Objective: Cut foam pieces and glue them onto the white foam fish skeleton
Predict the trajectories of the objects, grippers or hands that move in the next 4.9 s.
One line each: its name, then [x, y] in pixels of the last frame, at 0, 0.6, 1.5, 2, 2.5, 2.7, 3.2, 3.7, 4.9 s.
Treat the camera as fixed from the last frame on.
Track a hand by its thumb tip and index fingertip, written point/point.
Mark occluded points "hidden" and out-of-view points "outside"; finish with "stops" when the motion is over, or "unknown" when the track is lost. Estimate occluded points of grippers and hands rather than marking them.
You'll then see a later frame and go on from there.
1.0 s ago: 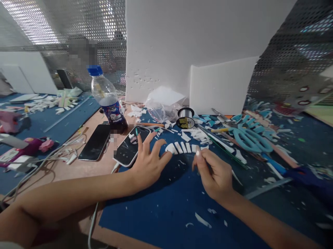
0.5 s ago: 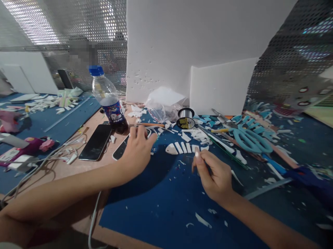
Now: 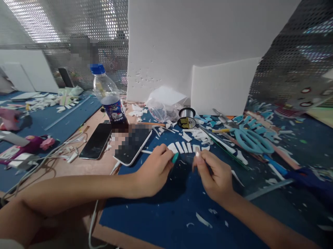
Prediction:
thin clear fishing line piece: [186, 160] [177, 157] [181, 160] stops
left hand: [169, 159]/[170, 166] [170, 152]/[166, 161] [173, 154]/[170, 163] [177, 157]/[176, 168] stops
right hand: [197, 157]/[195, 170] [185, 154]/[185, 168] [189, 157]/[192, 176] [189, 160]/[189, 175] stops

